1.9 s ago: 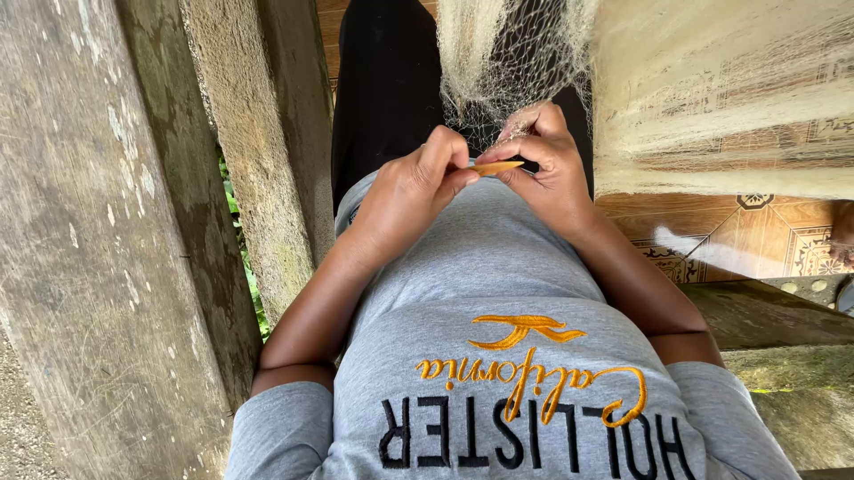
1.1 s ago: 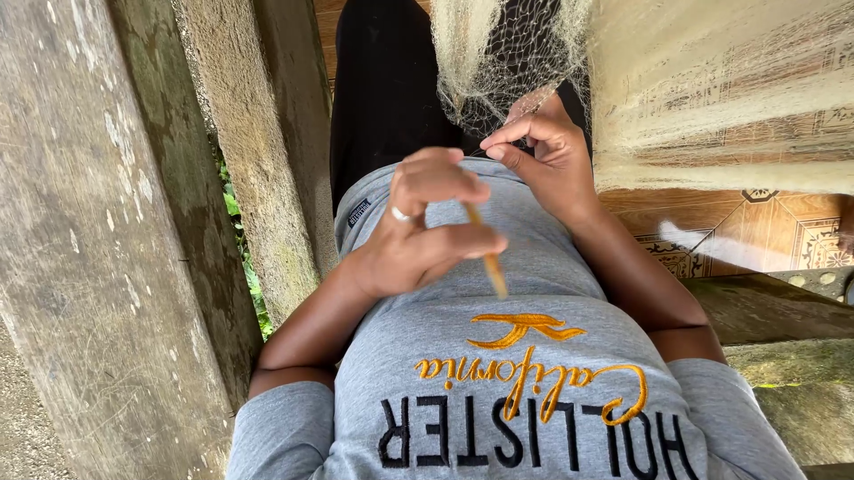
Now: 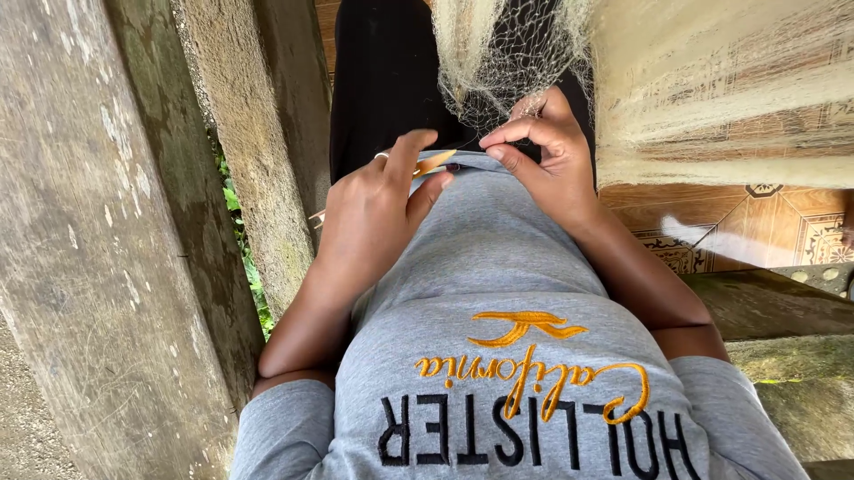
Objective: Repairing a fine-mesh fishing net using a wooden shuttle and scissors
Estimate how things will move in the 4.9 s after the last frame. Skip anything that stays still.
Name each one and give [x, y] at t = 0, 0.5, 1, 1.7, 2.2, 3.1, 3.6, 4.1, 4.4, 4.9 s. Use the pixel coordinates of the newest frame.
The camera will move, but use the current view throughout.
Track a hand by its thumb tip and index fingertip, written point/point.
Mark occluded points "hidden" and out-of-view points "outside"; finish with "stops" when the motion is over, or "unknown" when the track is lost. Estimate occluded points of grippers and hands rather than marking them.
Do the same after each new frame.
wooden netting shuttle: [400, 179] [401, 208] [434, 191] [416, 176] [416, 171] [418, 169] [412, 174] [413, 174] [422, 174] [437, 180]
left hand: [448, 176]/[428, 139] [465, 208]/[427, 204] [484, 193]/[462, 187] [465, 175]/[444, 175] [461, 176]/[446, 175] [461, 168]/[452, 175] [453, 174]/[442, 180] [457, 174]/[441, 180] [474, 184]/[455, 180] [494, 192]/[461, 197]
right hand: [488, 144]/[485, 139] [492, 147]/[491, 126] [544, 123]/[524, 142] [536, 121]/[514, 134] [507, 133]/[507, 106] [506, 132]/[512, 121] [497, 140]/[503, 125] [492, 138]/[499, 125] [506, 121]/[511, 117] [525, 110]/[524, 101]

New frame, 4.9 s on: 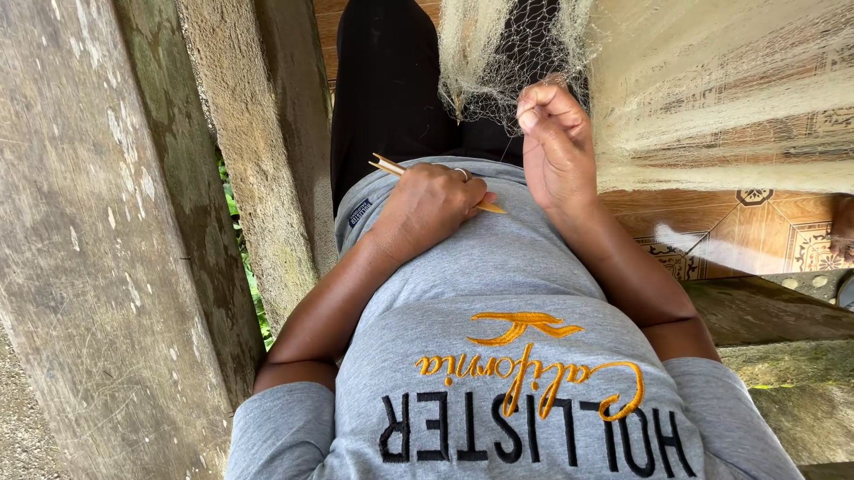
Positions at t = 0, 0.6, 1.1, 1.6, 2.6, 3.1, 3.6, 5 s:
wooden netting shuttle: [438, 185] [384, 164] [407, 151] [439, 164] [434, 141] [419, 143] [363, 127] [446, 181]
fine-mesh fishing net: [515, 60] [514, 62] [512, 62] [514, 65] [507, 55] [494, 58] [489, 53] [495, 65]
left hand: [493, 198]/[461, 203] [438, 162]/[404, 171] [454, 153]/[448, 133] [492, 156]/[486, 144] [478, 139]/[481, 135] [462, 143]/[464, 141] [366, 107]/[375, 97] [442, 191]/[433, 162]
right hand: [525, 119]/[524, 110] [512, 136]/[512, 127] [510, 136]/[507, 136] [497, 145]/[495, 139] [500, 161]/[485, 124] [471, 141]/[468, 137] [473, 111]/[468, 110] [478, 148]/[473, 148]

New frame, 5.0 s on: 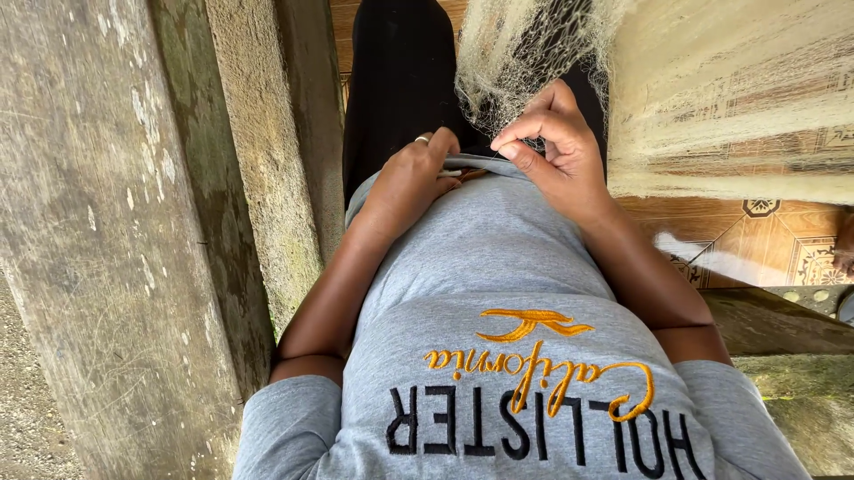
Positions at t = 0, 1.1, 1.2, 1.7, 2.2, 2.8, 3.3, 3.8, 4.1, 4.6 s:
wooden netting shuttle: [467, 175] [423, 178] [423, 178] [423, 178] [423, 178] [423, 178] [423, 178] [423, 178] [423, 178] hidden
scissors with maroon and white handles: [456, 173] [404, 133] [405, 122] [400, 95] [368, 58] [383, 92] [368, 93] [413, 130] [468, 157] [475, 165]
fine-mesh fishing net: [526, 59] [541, 46] [539, 48] [530, 54] [523, 53] [535, 24] [546, 32] [539, 44] [540, 49] [537, 54]
left hand: [458, 187]/[450, 156] [368, 129]/[367, 140] [378, 121]/[380, 134] [363, 103]/[373, 120] [374, 97]/[373, 102] [379, 125]/[363, 110] [368, 122]/[357, 93] [440, 155]/[421, 113] [487, 172]/[472, 134] [479, 166]/[479, 144]
right hand: [503, 142]/[497, 142] [512, 140]/[506, 137] [512, 141]/[506, 139] [511, 143]/[506, 140] [509, 144]/[505, 144] [511, 129]/[505, 127] [518, 143]/[508, 142] [496, 161]/[498, 154] [503, 159]/[503, 159] [506, 156]/[510, 166]

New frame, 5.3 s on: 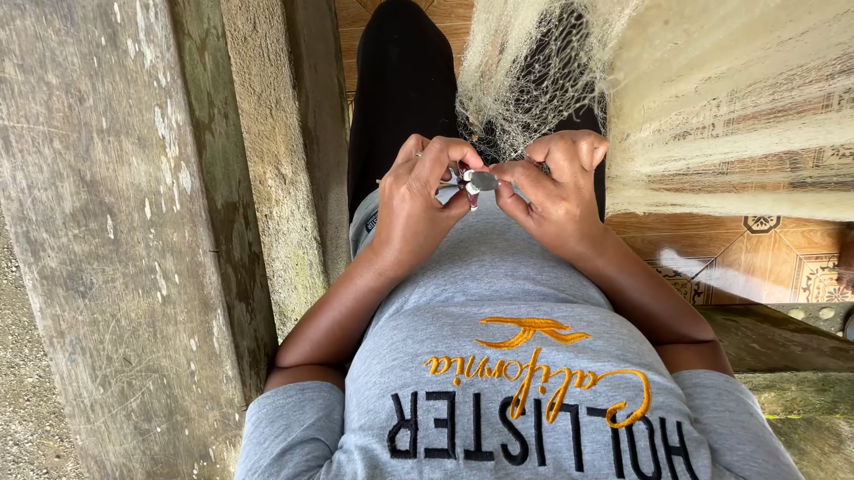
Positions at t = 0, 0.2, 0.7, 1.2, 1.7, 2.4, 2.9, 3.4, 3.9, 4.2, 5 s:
scissors with maroon and white handles: [471, 181] [472, 178] [460, 173] [469, 173] [475, 202] [475, 218] [486, 207] [484, 201] [480, 197] [480, 197] [472, 203]
fine-mesh fishing net: [530, 75] [529, 76] [527, 79] [532, 68] [547, 56] [543, 64] stops
left hand: [478, 185]/[476, 161] [479, 182]/[478, 161] [486, 174]/[472, 162] [480, 181]/[471, 158] [468, 211]/[476, 176] [455, 232]/[474, 190] [460, 223]/[482, 189] [466, 212]/[486, 184] [462, 208]/[483, 188] [460, 209]/[484, 190] [453, 227]/[471, 191]
right hand: [502, 170]/[502, 176] [500, 169]/[504, 177] [489, 178]/[495, 173] [512, 170]/[515, 169] [527, 183]/[528, 179] [531, 194]/[529, 187] [526, 208]/[527, 197] [528, 201]/[528, 195] [529, 199]/[529, 192] [531, 203]/[529, 194] [532, 185]/[538, 182]

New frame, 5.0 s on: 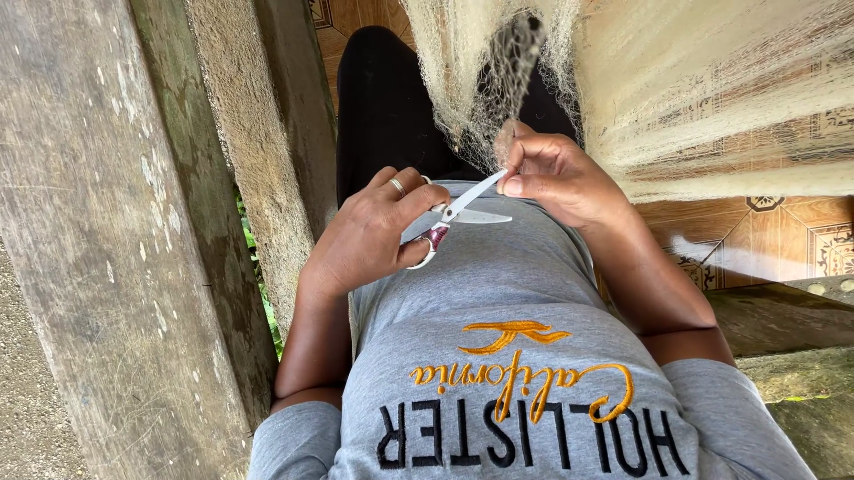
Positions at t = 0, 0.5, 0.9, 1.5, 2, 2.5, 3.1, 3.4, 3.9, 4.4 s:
scissors with maroon and white handles: [448, 215] [396, 224] [463, 221] [469, 214] [465, 211] stops
left hand: [433, 239]/[445, 204] [380, 244]/[396, 211] [438, 247]/[457, 199] [437, 232]/[463, 199] [437, 225]/[466, 198] [442, 225]/[462, 202] [446, 229]/[463, 199] [443, 225]/[463, 199] stops
right hand: [505, 192]/[511, 188] [503, 200]/[502, 198] [500, 216]/[499, 211] [505, 212]/[503, 217] [506, 216]/[506, 219] [507, 211]/[506, 212] [505, 205]/[511, 202] [503, 199]/[508, 197] [507, 202]/[510, 198] [509, 208]/[510, 201]

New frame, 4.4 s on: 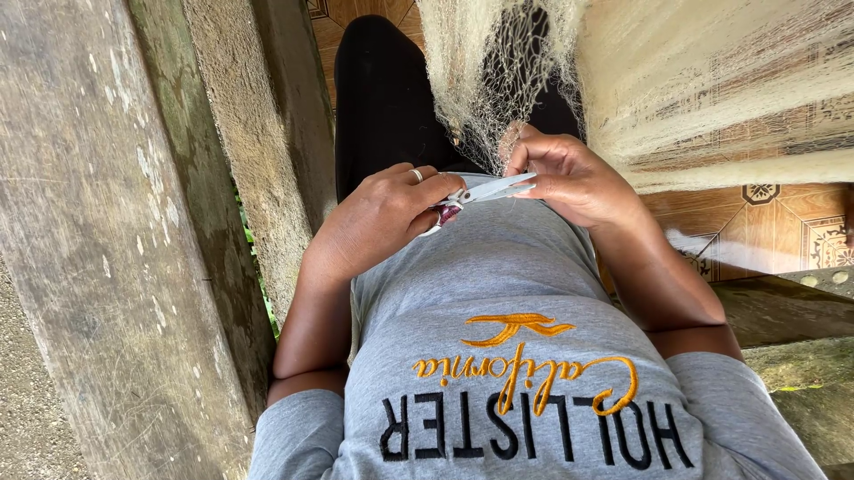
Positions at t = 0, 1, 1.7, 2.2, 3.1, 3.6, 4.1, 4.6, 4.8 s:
wooden netting shuttle: hidden hidden [420, 193] [420, 193] [420, 193] [411, 183] [401, 173] [453, 160] [442, 182]
scissors with maroon and white handles: [464, 196] [479, 198] [419, 205] [421, 217] [454, 192] [454, 192] [454, 192] [454, 192] hidden
fine-mesh fishing net: [502, 73] [508, 66] [498, 69] [486, 64] [485, 59] [482, 65] [482, 65] [484, 58] [487, 55]
left hand: [444, 213]/[461, 192] [455, 218]/[463, 191] [404, 222]/[400, 209] [411, 230]/[407, 221] [453, 196]/[462, 169] [419, 187]/[418, 191] [402, 179]/[412, 179] [460, 168]/[451, 158] [459, 198]/[450, 177]
right hand: [513, 197]/[514, 191] [516, 164]/[523, 158] [512, 116]/[515, 117] [505, 87]/[509, 90] [501, 92]/[505, 93] [496, 97]/[502, 100] [496, 100]/[502, 101] [497, 101]/[498, 100] [488, 108]/[490, 107]

